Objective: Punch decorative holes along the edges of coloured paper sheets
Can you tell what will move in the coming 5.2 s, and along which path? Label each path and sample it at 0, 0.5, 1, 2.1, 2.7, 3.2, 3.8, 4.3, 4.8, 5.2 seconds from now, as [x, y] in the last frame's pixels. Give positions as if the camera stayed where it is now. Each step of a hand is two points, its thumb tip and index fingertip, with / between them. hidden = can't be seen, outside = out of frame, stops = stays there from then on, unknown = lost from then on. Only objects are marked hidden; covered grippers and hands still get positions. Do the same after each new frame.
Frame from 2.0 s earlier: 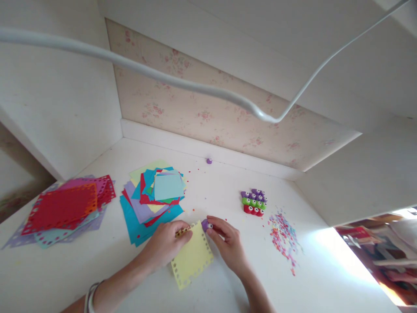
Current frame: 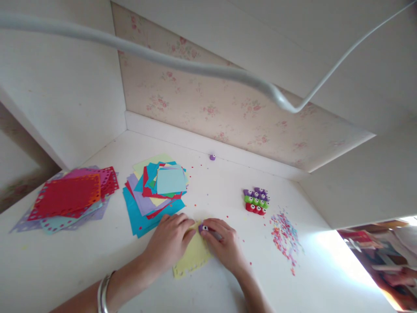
pale yellow paper sheet with punched edges: [193, 251] [197, 249] [200, 250] [198, 250] [199, 251] [199, 247] [200, 246] [201, 246] [192, 246] [191, 249]
small purple craft punch: [203, 229] [203, 231] [206, 233] [201, 234] [209, 234] [214, 233] [261, 183] [251, 183] [252, 189] [252, 189]
small purple craft punch: [212, 157] [212, 157] [212, 157] [212, 157] [212, 157] [212, 157] [212, 157] [212, 157] [212, 156] [213, 169]
left hand: [194, 228]/[196, 226] [193, 247]/[197, 231] [195, 245]/[201, 229] [195, 245]/[200, 228] [193, 246]/[201, 229] [193, 245]/[202, 228] [194, 245]/[203, 228] [194, 246]/[203, 228] [187, 243]/[195, 224] [191, 225]/[192, 233]
right hand: [206, 232]/[201, 225] [207, 224]/[201, 225] [210, 227]/[206, 233] [212, 205]/[221, 227] [208, 209]/[217, 229] [220, 235]/[213, 231] [266, 185]/[260, 183] [258, 186]/[248, 185] [213, 161]/[210, 155] [216, 171]/[213, 168]

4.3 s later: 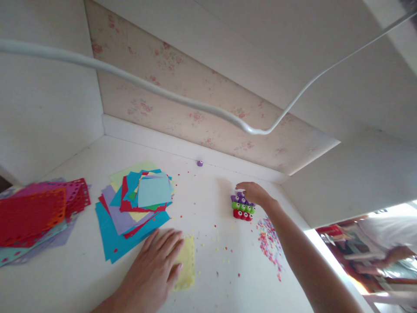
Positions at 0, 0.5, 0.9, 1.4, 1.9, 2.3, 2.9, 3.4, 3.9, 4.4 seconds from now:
pale yellow paper sheet with punched edges: [186, 263] [177, 264] [175, 268] [174, 274] stops
small purple craft punch: [199, 163] [199, 162] [201, 176] [192, 236] stops
left hand: [179, 264]/[189, 242] [171, 261]/[180, 238] [175, 241]/[177, 250] [179, 241]/[170, 261] [177, 244]/[168, 262] [176, 243]/[166, 260] [177, 242]/[172, 261] stops
right hand: [245, 191]/[235, 190] [200, 168]/[197, 161] [204, 178]/[201, 174] [197, 242]/[193, 233] [196, 242]/[193, 235] stops

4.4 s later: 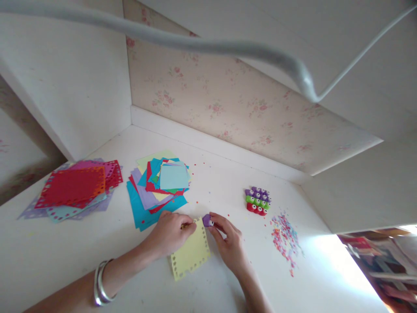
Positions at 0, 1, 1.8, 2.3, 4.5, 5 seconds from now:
pale yellow paper sheet with punched edges: [190, 250] [191, 250] [198, 248] [199, 248] [200, 246] [200, 245]
small purple craft punch: [207, 220] [205, 223] [203, 224] [200, 226] [205, 225] [229, 220]
left hand: [195, 222]/[189, 237] [195, 222]/[192, 235] [193, 258]/[195, 233] [192, 254]/[196, 232] [194, 262]/[202, 240] [195, 260]/[202, 240]
right hand: [213, 227]/[209, 221] [211, 230]/[207, 222] [238, 202]/[240, 227] [204, 199]/[215, 220] [208, 209]/[210, 220] [231, 220]/[225, 220]

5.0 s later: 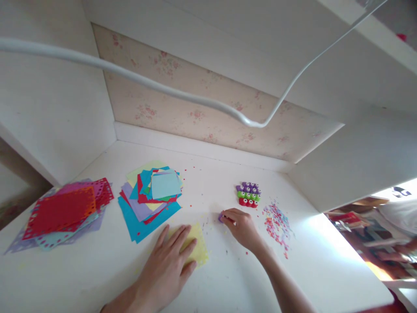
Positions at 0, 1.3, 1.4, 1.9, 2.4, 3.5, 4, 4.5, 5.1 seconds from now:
pale yellow paper sheet with punched edges: [197, 245] [190, 249] [193, 251] [207, 241] [201, 228] [164, 196] [157, 194] [170, 201] [188, 218]
small purple craft punch: [222, 217] [241, 183] stops
left hand: [193, 261]/[198, 241] [184, 239]/[185, 233] [187, 238]/[187, 234] [197, 243]/[194, 247] [193, 234]/[188, 238] [160, 208]/[155, 210] [151, 206]/[149, 212] [161, 212]/[158, 215] [182, 221]/[176, 225]
right hand: [223, 217]/[218, 218] [214, 224]/[210, 210] [206, 238]/[202, 221] [221, 238]/[217, 235] [227, 271]/[231, 292] [262, 223]/[255, 216] [167, 241]/[167, 228] [253, 220]/[256, 215] [232, 211]/[235, 229]

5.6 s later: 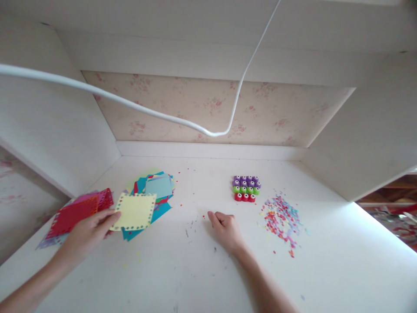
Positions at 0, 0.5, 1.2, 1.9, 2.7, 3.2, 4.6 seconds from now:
pale yellow paper sheet with punched edges: [134, 212] [80, 212] [77, 213] stops
left hand: [120, 214]/[118, 215] [77, 211]/[81, 206] [185, 266]/[184, 236] [211, 224]/[210, 214] [219, 227]/[228, 225] [156, 217]/[155, 205] [140, 217]/[146, 207]
right hand: [211, 213]/[218, 229] [220, 206]/[215, 210] [225, 215]/[217, 212] [253, 209]/[247, 205] [236, 210]/[229, 204] [182, 217]/[180, 206] [183, 165]/[186, 160]

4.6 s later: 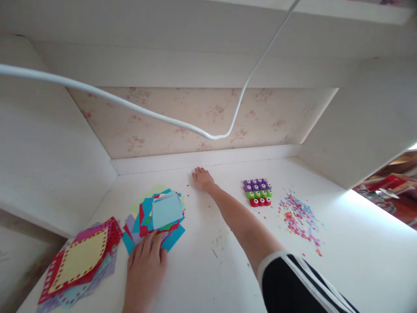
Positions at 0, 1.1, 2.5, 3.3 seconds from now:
left hand: [159, 247]/[163, 233] [163, 247]/[164, 234] [163, 254]/[165, 239] [165, 253]/[166, 238]
right hand: [191, 177]/[193, 171] [239, 235]/[229, 224] [223, 208]/[218, 205] [251, 238]/[247, 219]

